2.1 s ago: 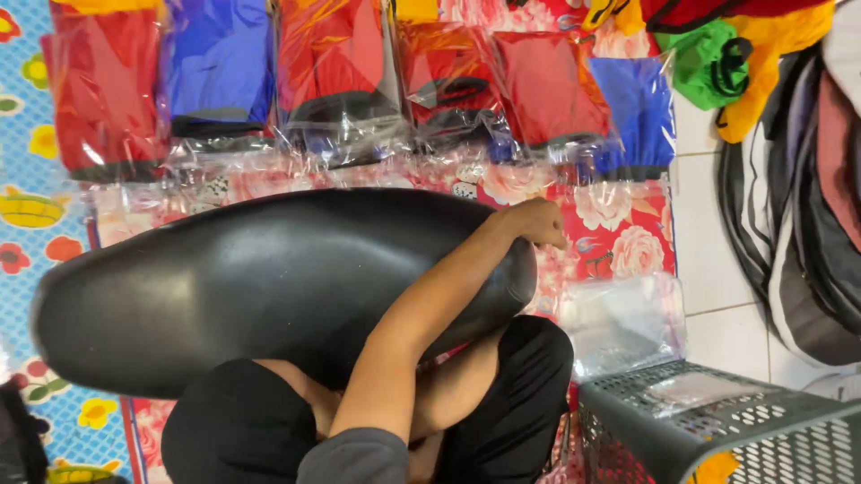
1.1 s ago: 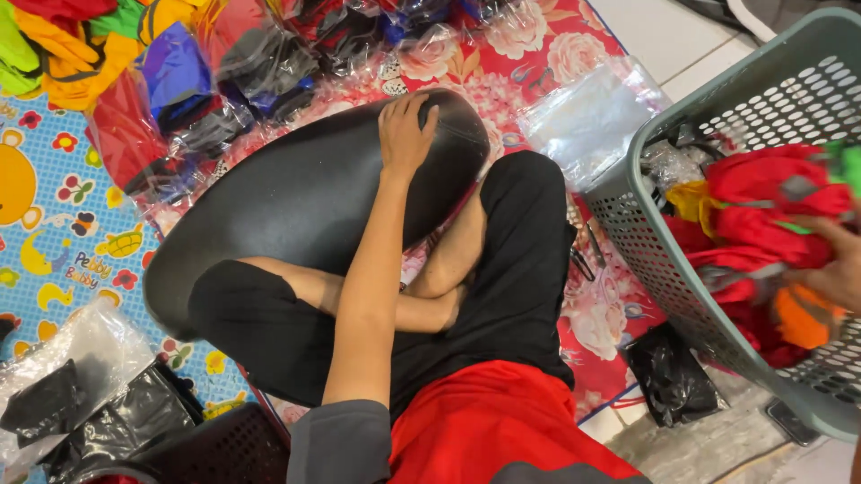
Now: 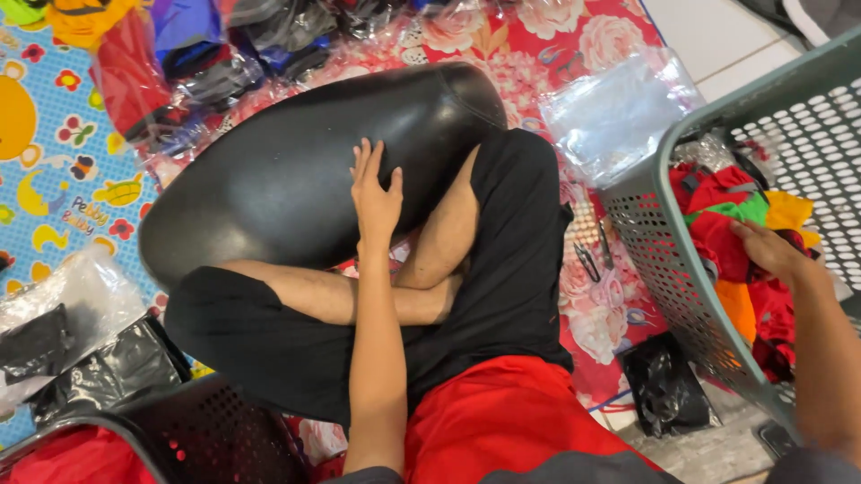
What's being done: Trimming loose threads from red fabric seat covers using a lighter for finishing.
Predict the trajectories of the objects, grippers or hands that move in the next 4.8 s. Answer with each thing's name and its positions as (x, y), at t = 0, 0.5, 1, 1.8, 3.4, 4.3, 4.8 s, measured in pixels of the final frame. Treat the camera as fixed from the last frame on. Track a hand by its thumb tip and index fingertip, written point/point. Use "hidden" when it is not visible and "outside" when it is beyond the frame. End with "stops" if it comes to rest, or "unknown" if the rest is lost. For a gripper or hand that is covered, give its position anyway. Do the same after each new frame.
black motorcycle seat: (323, 168) (323, 168) (323, 168) (349, 157) (388, 168) stops
red seat cover with black trim: (737, 242) (745, 241) (755, 239) (755, 239) (755, 239) (810, 222) (676, 189)
left hand: (396, 172)/(382, 142) (397, 169)/(388, 144) (188, 214)/(167, 207) (188, 255)/(175, 275) (389, 163)/(373, 144) (392, 158)/(375, 137) (387, 154)/(367, 134)

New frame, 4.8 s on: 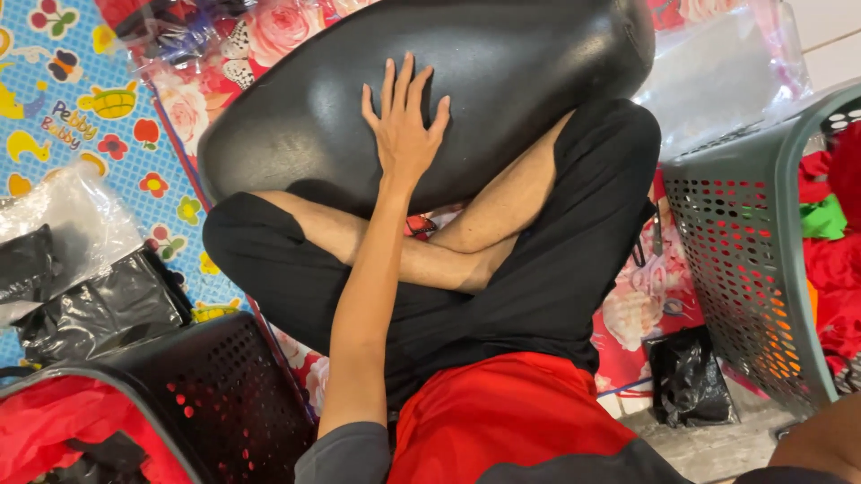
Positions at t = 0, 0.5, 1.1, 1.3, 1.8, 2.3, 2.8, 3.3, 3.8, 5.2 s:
red seat cover with black trim: (810, 212) (586, 104) (393, 155) (361, 152) (344, 147) (303, 125) (311, 123) (293, 119) (311, 117) (285, 142)
left hand: (445, 100)/(425, 69) (444, 149)/(436, 83) (390, 107)/(412, 94) (386, 110)/(353, 86) (372, 113)/(395, 127) (346, 118)/(353, 130) (394, 142)/(376, 100) (394, 128)/(381, 106) (401, 118)/(382, 98) (423, 154)/(401, 127)

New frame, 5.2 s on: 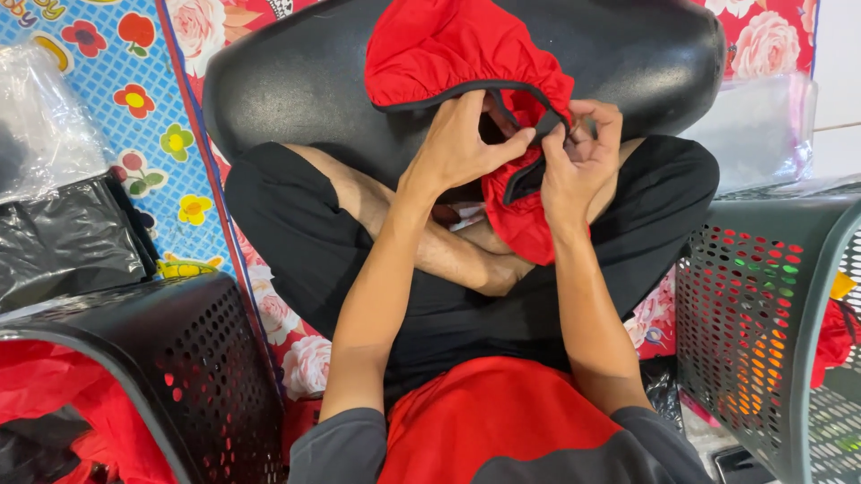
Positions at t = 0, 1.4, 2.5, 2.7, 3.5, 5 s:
red seat cover with black trim: (487, 94) (480, 147) (469, 163) (473, 162) (475, 165) (484, 159)
left hand: (526, 137)/(508, 101) (493, 109)/(485, 99) (484, 85)/(471, 100) (487, 86)/(478, 93) (499, 121)/(507, 109) (511, 141)/(519, 129)
right hand: (550, 132)/(577, 106) (527, 135)/(540, 132) (497, 161)/(509, 140) (497, 162)/(507, 143) (508, 161)/(522, 138) (510, 156)/(530, 146)

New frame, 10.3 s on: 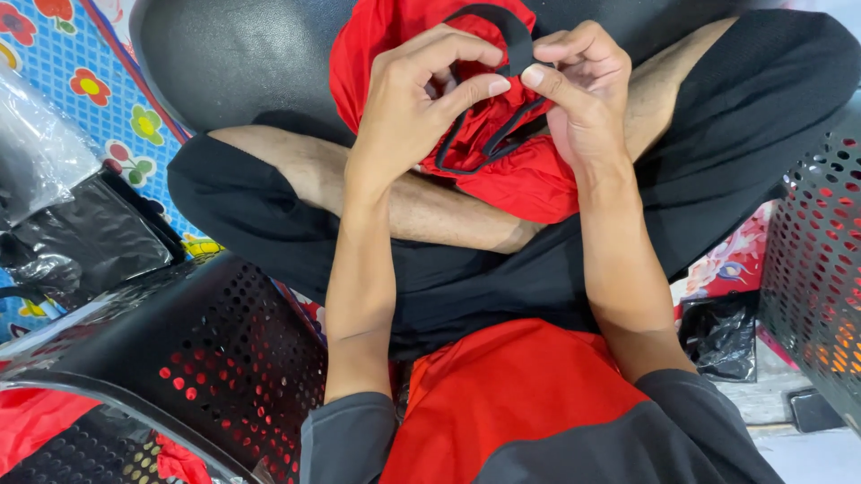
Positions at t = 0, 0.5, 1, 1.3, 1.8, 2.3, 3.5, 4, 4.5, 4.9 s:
red seat cover with black trim: (471, 114) (478, 113) (487, 106) (501, 102) (506, 107) (517, 104) (503, 128) stops
green lighter: hidden hidden hidden hidden hidden hidden (593, 123) (592, 129) (582, 127) (588, 162)
left hand: (502, 89)/(496, 61) (518, 93)/(505, 73) (537, 95)/(542, 16) (551, 92)/(563, 53) (522, 74)/(524, 54) (524, 61)/(519, 51) (550, 122)/(551, 105) (551, 125)/(552, 107) (553, 124)/(552, 105) (548, 117)/(552, 103)
right hand: (527, 79)/(549, 61) (525, 82)/(534, 64) (534, 79)/(535, 60) (553, 75)/(564, 65) (800, 202)/(816, 204) (663, 220)/(666, 200) (611, 106)/(580, 128) (617, 101)/(572, 124) (605, 106)/(563, 135) (551, 165)/(588, 102)

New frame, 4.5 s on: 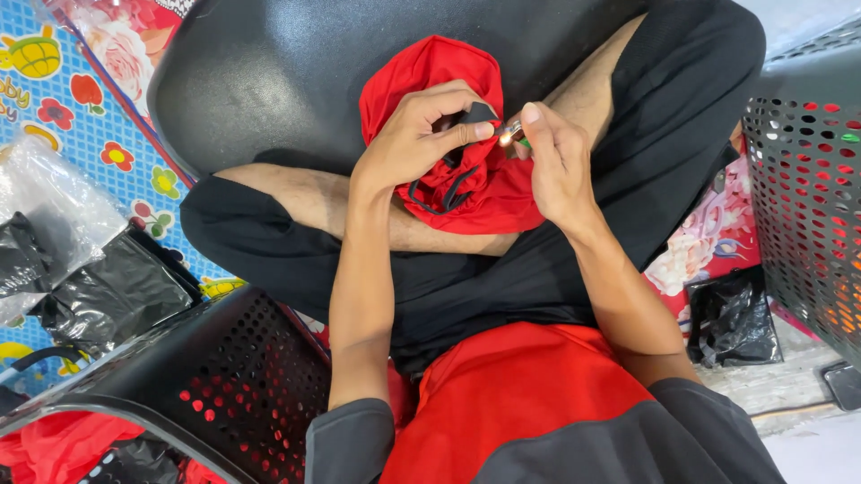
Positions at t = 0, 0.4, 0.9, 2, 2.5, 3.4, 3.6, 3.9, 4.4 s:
green lighter: (519, 134) (529, 162) (549, 163) (552, 158) (553, 145) (551, 153) (556, 153) (552, 151) (527, 137)
left hand: (489, 135)/(487, 120) (483, 130)/(485, 118) (476, 124)/(495, 103) (481, 148)/(496, 109) (496, 133)/(482, 119) (486, 135)/(479, 127) (488, 137)/(495, 113) (489, 135)/(491, 114) (484, 135)/(480, 120)
right hand: (532, 114)/(507, 144) (500, 171)/(516, 113) (515, 162)/(529, 122) (500, 136)/(507, 124) (516, 133)/(514, 128) (506, 140)/(508, 130) (511, 141)/(513, 133) (506, 144)/(513, 132) (537, 125)/(508, 143)

